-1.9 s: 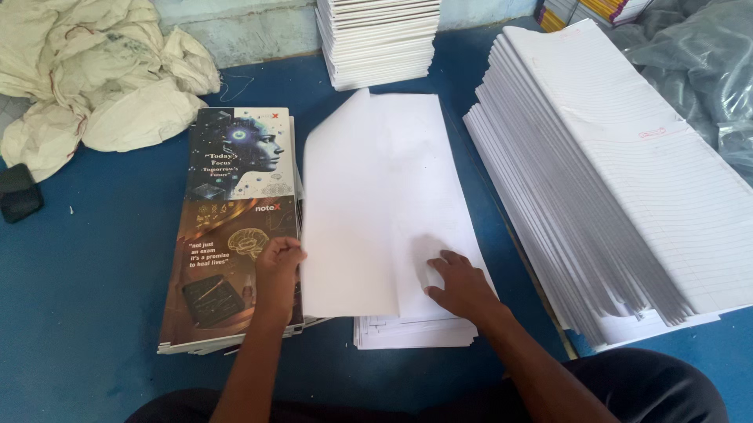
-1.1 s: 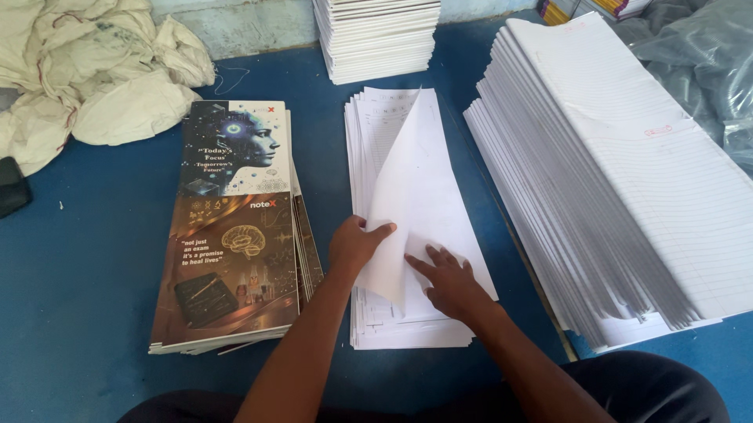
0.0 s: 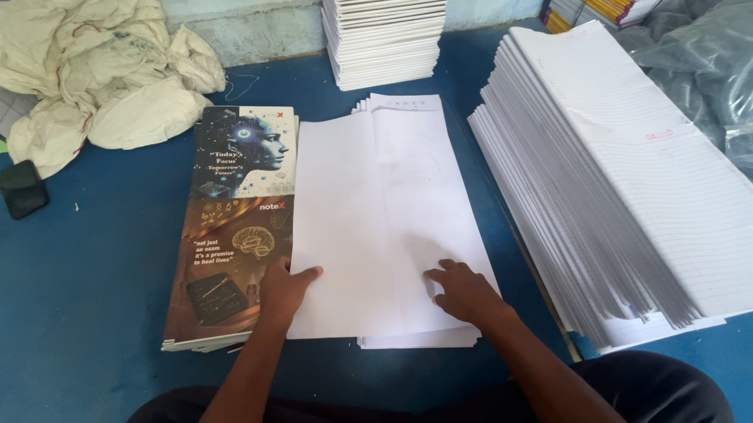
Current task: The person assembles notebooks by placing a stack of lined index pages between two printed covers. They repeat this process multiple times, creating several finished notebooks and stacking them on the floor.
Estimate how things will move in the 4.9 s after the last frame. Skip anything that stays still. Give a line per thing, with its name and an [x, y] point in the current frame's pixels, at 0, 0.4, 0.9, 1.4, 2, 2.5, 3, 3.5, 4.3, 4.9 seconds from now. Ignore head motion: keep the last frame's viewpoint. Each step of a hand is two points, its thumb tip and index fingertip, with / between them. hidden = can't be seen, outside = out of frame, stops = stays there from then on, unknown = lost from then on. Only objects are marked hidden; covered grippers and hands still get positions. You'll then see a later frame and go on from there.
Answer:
folded white index sheet: [388, 223] [391, 222] [396, 224] [396, 224] [396, 224] [396, 224] [396, 224] [396, 224] [363, 226] [367, 225]
folded bundle of lined pages: [638, 159] [638, 159] [638, 159] [640, 156] [633, 159] [597, 159] [578, 174] [552, 172] [450, 202] [437, 213]
left hand: [319, 269]/[301, 270] [317, 278]/[295, 273] [348, 251]/[337, 242] [480, 236]/[471, 235] [631, 243]/[582, 215] [590, 233]/[570, 211] [527, 231]/[524, 208] [483, 245]/[479, 230] [325, 301]/[271, 262] [311, 281]/[294, 270]
right hand: [439, 301]/[430, 274] [444, 267]/[446, 244] [580, 189]/[600, 158] [613, 198]/[619, 168] [563, 175]/[580, 155] [570, 168]/[599, 149] [613, 170]/[639, 186] [591, 172]/[590, 152] [474, 209]/[476, 186] [459, 217]/[465, 196]

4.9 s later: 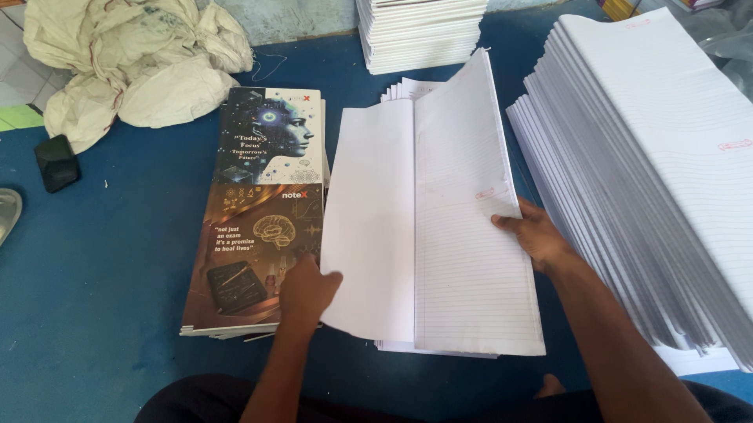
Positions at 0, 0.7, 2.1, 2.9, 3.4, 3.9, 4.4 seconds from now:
folded white index sheet: [394, 221] [442, 216] [439, 189] [439, 191] [440, 186] [437, 184] [429, 220]
folded bundle of lined pages: [468, 211] [486, 217] hidden hidden hidden hidden hidden
left hand: [334, 275]/[317, 263] [430, 220]/[442, 234] [386, 199]/[389, 189] [381, 196]/[391, 185] [383, 191]/[393, 188] [403, 188]/[403, 182] [400, 223]/[397, 213]
right hand: [495, 219]/[502, 196] [485, 227]/[489, 208] [476, 214]/[470, 200] [474, 214]/[471, 197] [473, 211]/[466, 209] [470, 213]/[462, 217] [459, 230]/[456, 220]

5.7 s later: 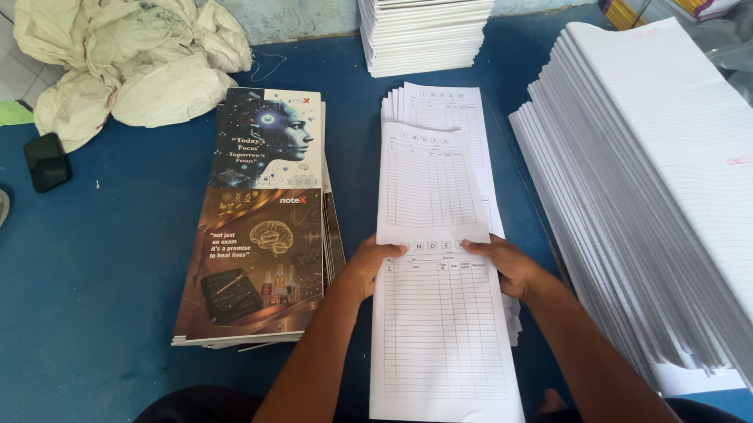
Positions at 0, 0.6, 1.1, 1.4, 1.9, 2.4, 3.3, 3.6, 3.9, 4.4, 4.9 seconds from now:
folded white index sheet: [435, 247] [438, 234] [452, 224] [452, 227] [451, 228] [429, 229] [390, 223] [387, 217] [416, 208] [455, 202] [475, 169]
printed noteX notebook cover: [262, 201] [262, 201] [258, 201] [273, 201] [275, 203] [288, 204] [312, 203] [310, 194] [341, 201] [365, 195] [369, 169]
left hand: [407, 247]/[403, 236] [404, 232]/[401, 227] [321, 276]/[288, 249] [338, 284]/[293, 248] [332, 262]/[325, 271] [338, 253]/[326, 258] [304, 223]/[263, 220] [305, 217]/[264, 225] [291, 209]/[299, 216] [293, 206]/[304, 201] [290, 186]/[296, 159]
right hand: [461, 242]/[464, 242] [469, 235]/[471, 223] [482, 230]/[484, 220] [483, 232]/[484, 222] [483, 233]/[485, 224] [458, 232]/[461, 220] [407, 220]/[405, 208] [402, 210]/[400, 198] [406, 209]/[403, 196] [438, 209]/[432, 186] [457, 185]/[451, 164]

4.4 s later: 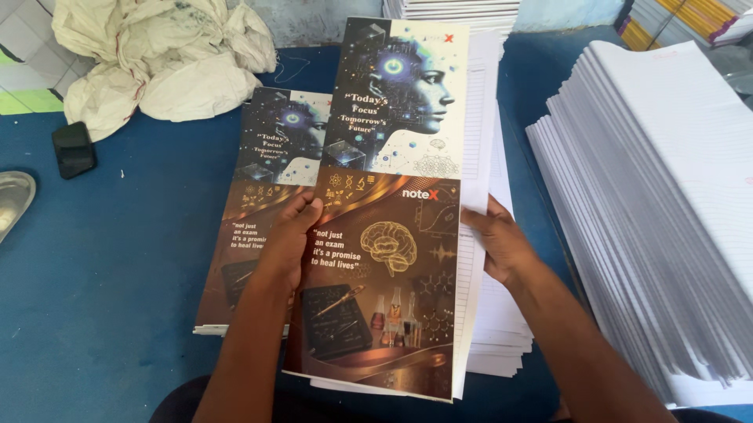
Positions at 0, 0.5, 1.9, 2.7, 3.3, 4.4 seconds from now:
folded white index sheet: [473, 206] [495, 174] hidden hidden hidden hidden
printed noteX notebook cover: [388, 194] [395, 168] [438, 209] [437, 209] [437, 210] [444, 213]
left hand: [318, 201]/[328, 197] [320, 181]/[326, 156] [366, 207]/[370, 202] [367, 206]/[368, 203] [369, 206]/[369, 204] [397, 212]/[400, 208]
right hand: [457, 211]/[451, 190] [478, 188]/[471, 169] [480, 231]/[473, 207] [478, 238]/[473, 213] [476, 236]/[474, 223] [492, 225]/[489, 219]

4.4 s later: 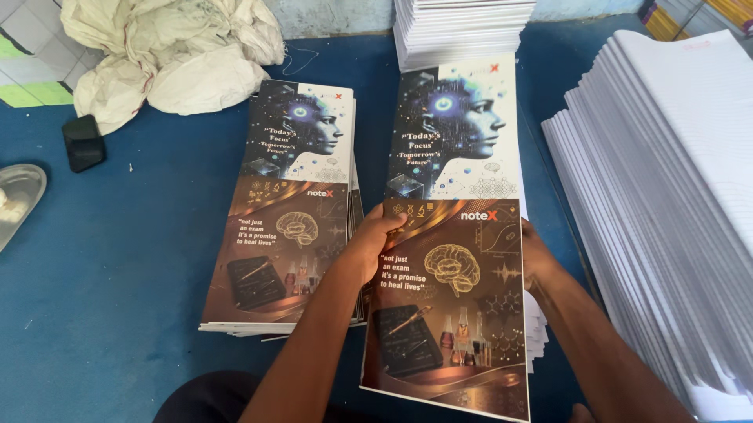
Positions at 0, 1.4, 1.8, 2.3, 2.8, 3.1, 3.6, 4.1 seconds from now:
printed noteX notebook cover: [452, 214] [459, 223] [406, 188] [223, 144] [125, 189] [105, 212] [101, 252] [108, 249]
left hand: [403, 213]/[406, 208] [418, 221]/[417, 208] [364, 199]/[351, 169] [186, 166]/[177, 137] [91, 216]/[87, 192] [66, 237]/[63, 215] [66, 267]/[67, 247] [73, 268]/[67, 255]
right hand: [502, 226]/[499, 219] [503, 225]/[504, 210] [465, 180]/[460, 162] [422, 188]/[420, 189] [415, 212]/[425, 212] [417, 216]/[426, 215] stops

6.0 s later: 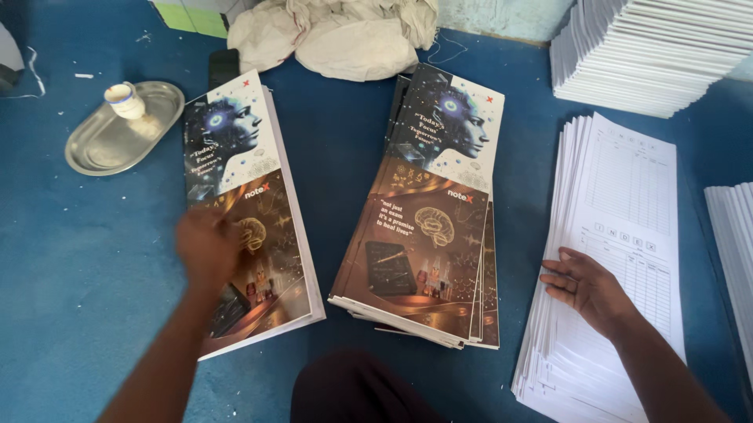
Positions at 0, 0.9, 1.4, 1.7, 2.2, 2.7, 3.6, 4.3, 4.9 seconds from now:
folded white index sheet: [624, 243] [624, 243] [624, 243] [624, 243] [624, 243] [612, 257] [630, 263] [598, 255] [565, 256]
left hand: [235, 228]/[221, 214] [286, 239]/[288, 235] [442, 252]/[440, 229] [513, 301]/[521, 291] [587, 364]/[593, 342] [574, 374]/[574, 362] [677, 300]/[626, 301] [556, 273]/[544, 279] [481, 286]/[465, 290]
right hand: [567, 258]/[561, 252] [608, 284]/[598, 270] [608, 321]/[594, 306] [600, 331]/[597, 317] [645, 348]/[689, 340] [642, 355]/[671, 348] [659, 328]/[645, 319] [602, 342]/[608, 316] [614, 356]/[619, 339]

